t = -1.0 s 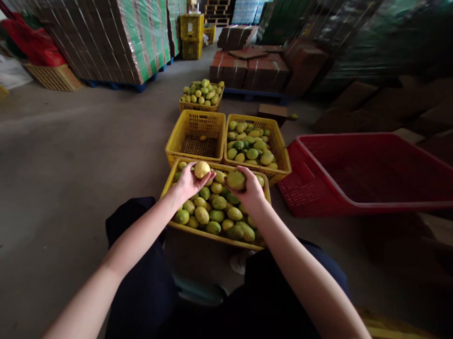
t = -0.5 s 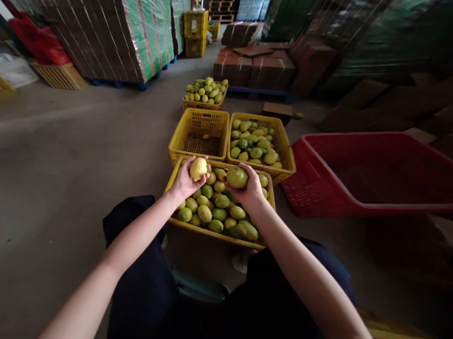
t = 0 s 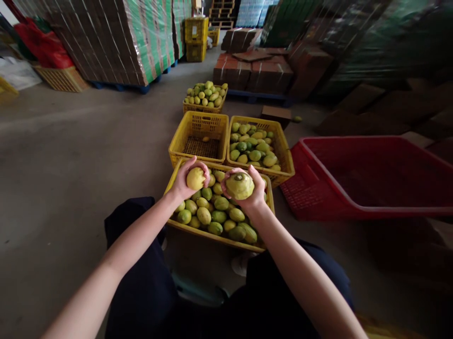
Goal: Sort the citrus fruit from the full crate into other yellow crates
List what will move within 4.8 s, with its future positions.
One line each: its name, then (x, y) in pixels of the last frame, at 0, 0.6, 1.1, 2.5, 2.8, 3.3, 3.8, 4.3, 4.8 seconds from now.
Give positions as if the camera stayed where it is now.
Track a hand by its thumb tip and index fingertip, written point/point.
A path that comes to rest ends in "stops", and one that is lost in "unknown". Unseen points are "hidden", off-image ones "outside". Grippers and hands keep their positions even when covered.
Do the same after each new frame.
small yellow lemon: (195, 178) (197, 171) (198, 171) (190, 183) (192, 181) (193, 177) (198, 176) (201, 181) (209, 188)
large yellow-green lemon: (240, 186) (227, 179) (227, 182) (210, 180) (208, 180) (210, 178) (214, 182) (219, 188) (248, 197)
left hand: (198, 152)/(201, 169) (195, 158)/(198, 158) (195, 160)/(200, 161) (191, 182)/(187, 176) (193, 188)/(188, 174) (190, 180)/(187, 168) (187, 176)/(188, 164) (202, 176)/(205, 176) (215, 180)/(218, 187)
right hand: (243, 160)/(233, 172) (228, 166)/(224, 168) (227, 169)/(227, 170) (205, 180)/(209, 172) (199, 191)/(206, 171) (205, 186)/(213, 171) (220, 185)/(219, 177) (225, 190)/(220, 182) (249, 182)/(243, 183)

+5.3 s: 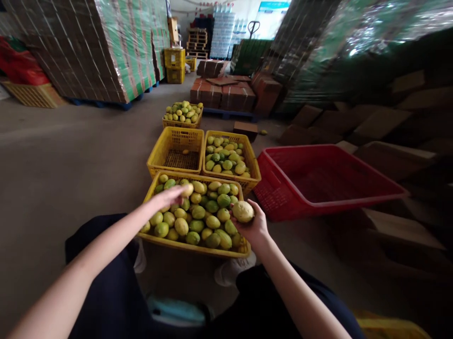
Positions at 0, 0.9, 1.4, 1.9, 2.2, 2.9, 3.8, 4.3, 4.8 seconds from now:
small yellow lemon: (187, 189) (172, 148) stops
round green lemon: hidden hidden hidden hidden (223, 201) (223, 187) (245, 202) (229, 197) (215, 191)
ridged yellow lemon: hidden hidden hidden hidden hidden hidden (143, 223) (160, 214) (152, 179)
left hand: (189, 190)/(186, 197) (172, 213)/(172, 210) (163, 208)/(164, 205) (169, 207)/(170, 201) (167, 210)/(166, 205) (168, 221)/(167, 215) (144, 227)/(143, 225) (161, 211)/(163, 210) (150, 167)/(160, 169)

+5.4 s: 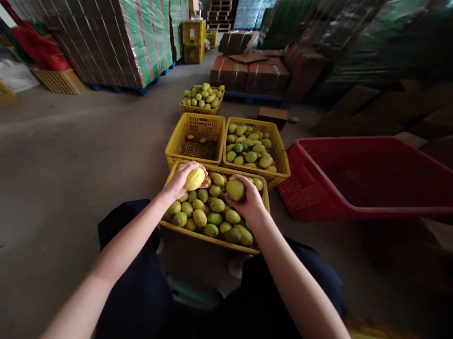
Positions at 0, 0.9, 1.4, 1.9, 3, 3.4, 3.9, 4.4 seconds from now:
round green lemon: (236, 189) (229, 192) (225, 189) (212, 180) (204, 180) (206, 180) (202, 181) (201, 195)
ridged yellow lemon: (195, 179) (199, 182) (205, 186) (205, 190) (230, 186) (228, 189) (232, 187) (208, 177)
left hand: (203, 163)/(202, 169) (204, 171)/(203, 174) (211, 175)/(214, 174) (212, 167)/(216, 171) (202, 168)/(207, 169) (204, 169)/(214, 172) (205, 166)/(208, 167) (204, 170)/(211, 173)
right hand: (233, 176)/(234, 177) (226, 179)/(225, 181) (223, 175)/(223, 177) (190, 196)/(201, 180) (223, 177)/(227, 174) (227, 176)/(224, 179) (235, 168)/(229, 174) (190, 201)/(197, 178)

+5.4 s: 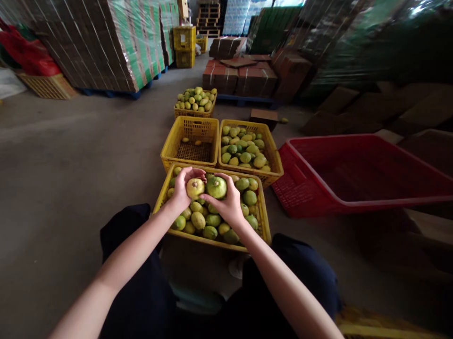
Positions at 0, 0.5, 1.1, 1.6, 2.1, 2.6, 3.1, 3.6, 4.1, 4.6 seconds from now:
round green lemon: (217, 187) (221, 187) (226, 184) (222, 183) (223, 183) (228, 177) (228, 172) (225, 171) (221, 180) (219, 180)
ridged yellow lemon: (195, 187) (198, 178) (198, 178) (198, 178) (200, 178) (202, 166) (201, 168) (203, 168) (201, 176) (200, 177)
left hand: (190, 167)/(198, 170) (195, 168)/(201, 166) (196, 171)/(205, 168) (193, 171)/(202, 170) (196, 168)/(205, 170) (212, 177)/(206, 156) (209, 181)/(203, 156) (196, 165)/(196, 162) (205, 169)/(207, 169) (198, 164)/(206, 168)
right hand: (199, 194)/(213, 177) (223, 172)/(220, 178) (229, 174)/(224, 175) (226, 174)/(215, 178) (227, 173)/(217, 178) (218, 182)/(230, 167) (220, 184)/(237, 168) (232, 180)/(233, 169) (225, 181)/(220, 176) (228, 179)/(221, 180)

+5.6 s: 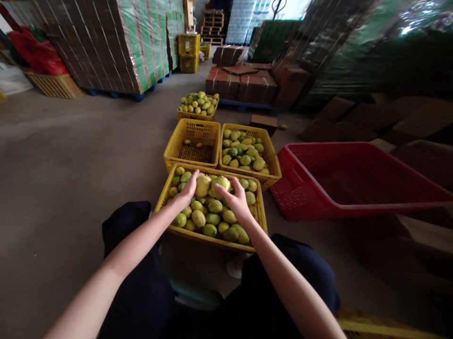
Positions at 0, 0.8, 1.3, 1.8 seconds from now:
round green lemon: (220, 186) (231, 187) (229, 186) (229, 183)
left hand: (203, 167)/(207, 177) (202, 169)/(209, 163) (201, 173)/(209, 169) (202, 168)/(209, 159)
right hand: (214, 185)/(219, 179) (236, 176)/(231, 175) (232, 179)/(229, 175) (232, 171)/(227, 171)

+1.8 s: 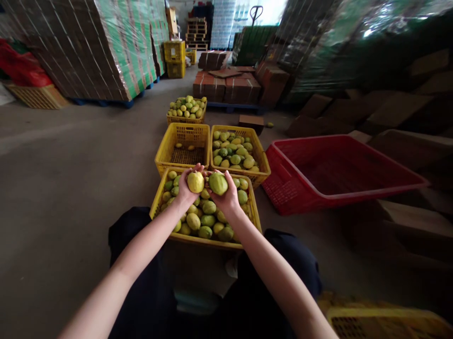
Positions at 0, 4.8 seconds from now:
ridged yellow lemon: (195, 182) (181, 154)
left hand: (192, 170)/(198, 162) (190, 216)/(186, 216)
right hand: (221, 171)/(215, 171) (222, 229)/(220, 219)

